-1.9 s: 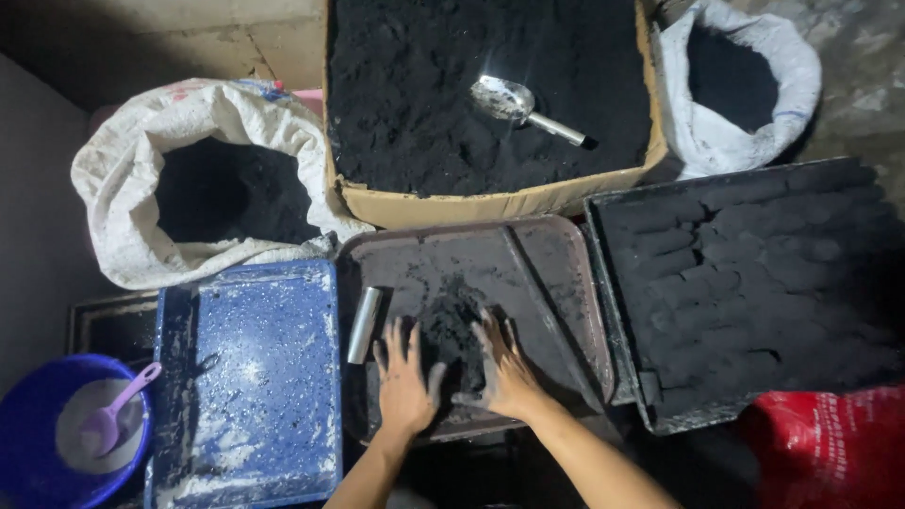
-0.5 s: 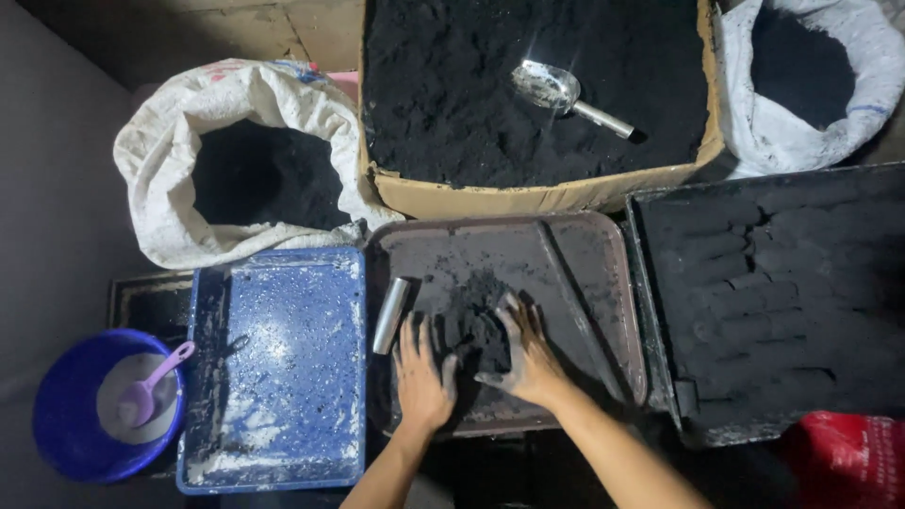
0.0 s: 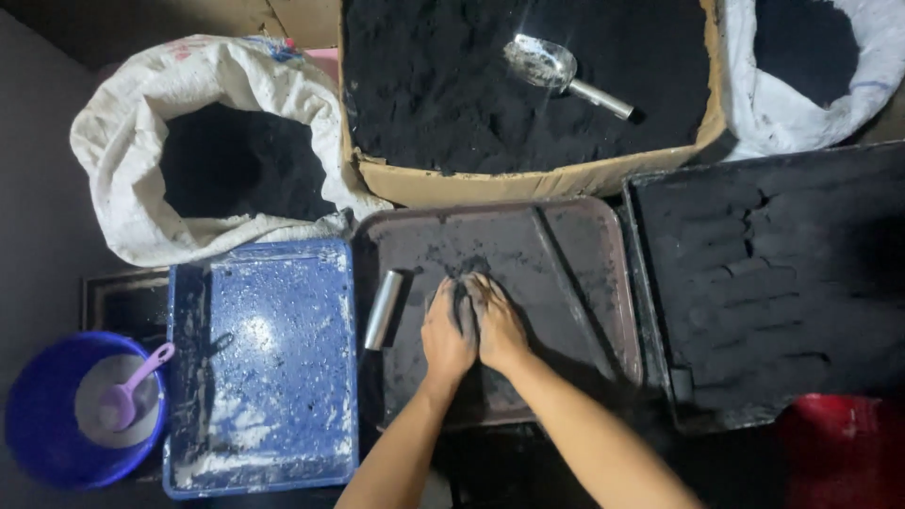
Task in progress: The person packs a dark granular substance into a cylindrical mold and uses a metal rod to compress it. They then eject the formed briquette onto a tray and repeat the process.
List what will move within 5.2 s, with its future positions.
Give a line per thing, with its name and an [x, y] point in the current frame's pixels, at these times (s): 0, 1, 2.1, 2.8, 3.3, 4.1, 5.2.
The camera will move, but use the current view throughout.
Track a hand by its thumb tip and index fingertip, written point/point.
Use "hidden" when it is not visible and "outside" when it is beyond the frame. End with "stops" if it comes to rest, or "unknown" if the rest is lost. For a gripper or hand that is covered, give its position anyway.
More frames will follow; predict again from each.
long dark metal rod: [573, 294] [573, 294] [573, 294] [586, 296] [493, 231] [482, 222] [482, 220]
small pile of dark granular mixture: [465, 293] [474, 292] [488, 311] stops
left hand: [466, 300]/[455, 283] [474, 297]/[466, 278] [503, 322]/[474, 284] [502, 324]/[472, 287] [501, 323]/[473, 289] [502, 320]/[473, 288] [491, 320]/[474, 288]
right hand: [469, 316]/[467, 282] [465, 355]/[474, 294] [551, 325]/[559, 289] [569, 315]/[586, 292] [498, 261]/[482, 225] [508, 244]/[498, 218] [539, 274]/[544, 256]

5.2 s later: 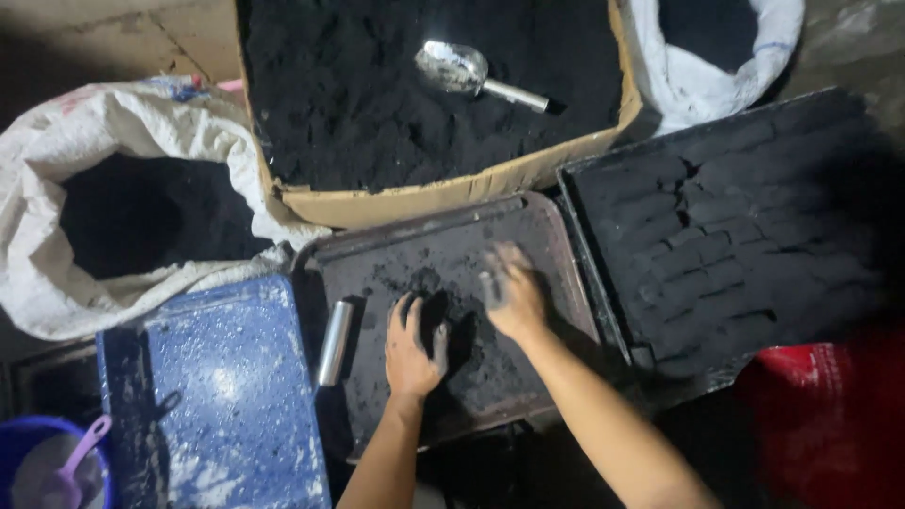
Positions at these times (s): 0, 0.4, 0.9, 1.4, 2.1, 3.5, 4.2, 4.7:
right hand: [483, 275]/[486, 256] [504, 241]/[513, 222] [441, 296]/[435, 282] [416, 300]/[409, 292] [460, 348]/[450, 330] [543, 405]/[524, 345] [547, 377]/[507, 332] [509, 347]/[513, 291]

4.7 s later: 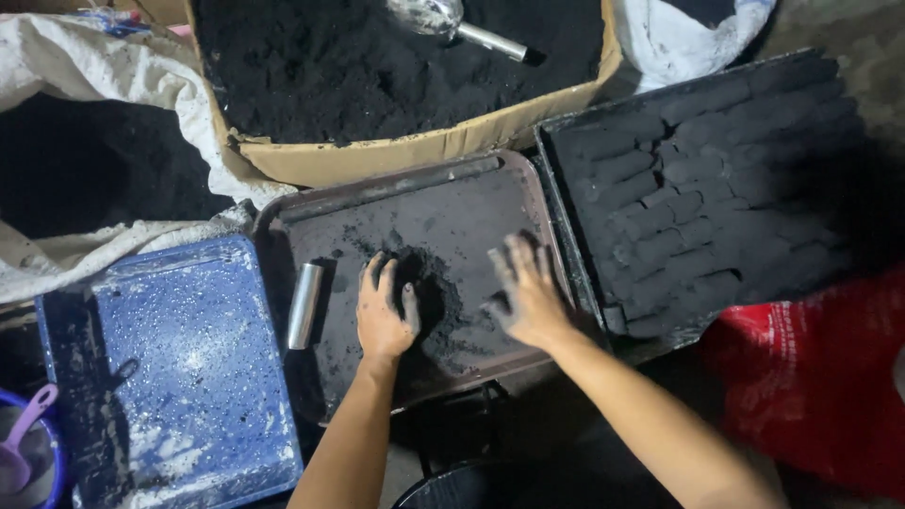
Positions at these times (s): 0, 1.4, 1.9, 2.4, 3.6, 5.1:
left hand: [408, 287]/[395, 259] [404, 286]/[394, 258] [406, 288]/[397, 261] [407, 290]/[396, 260] [220, 374]/[202, 315] [126, 457]/[86, 395]
right hand: [486, 307]/[491, 250] [500, 356]/[479, 300] [506, 349]/[480, 300] [497, 337]/[453, 294] [471, 400]/[432, 386] [360, 441]/[351, 407]

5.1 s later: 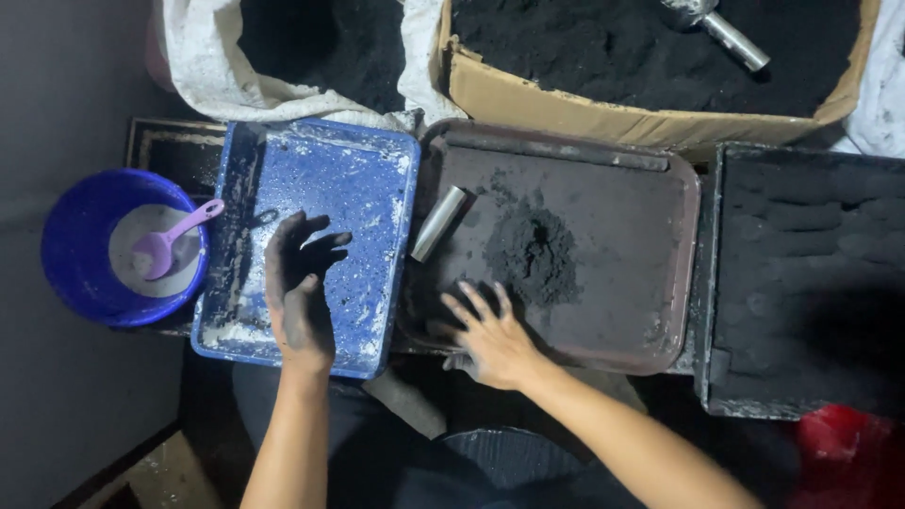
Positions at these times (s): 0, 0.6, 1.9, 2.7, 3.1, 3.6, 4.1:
silver cylindrical metal mold: [438, 223] [438, 223] [438, 223] [438, 223] [438, 223] [450, 182] [434, 176]
left hand: [318, 281]/[303, 215] [365, 252]/[375, 210] [374, 294]/[386, 239] [485, 345]/[477, 267] [504, 338]/[491, 250] [518, 251]/[501, 204] [451, 211]/[446, 174]
right hand: [450, 367]/[448, 335] [422, 361]/[416, 323] [504, 338]/[491, 298] [583, 366]/[553, 345] [567, 370]/[542, 337] [514, 298]/[526, 228] [547, 171]/[537, 170]

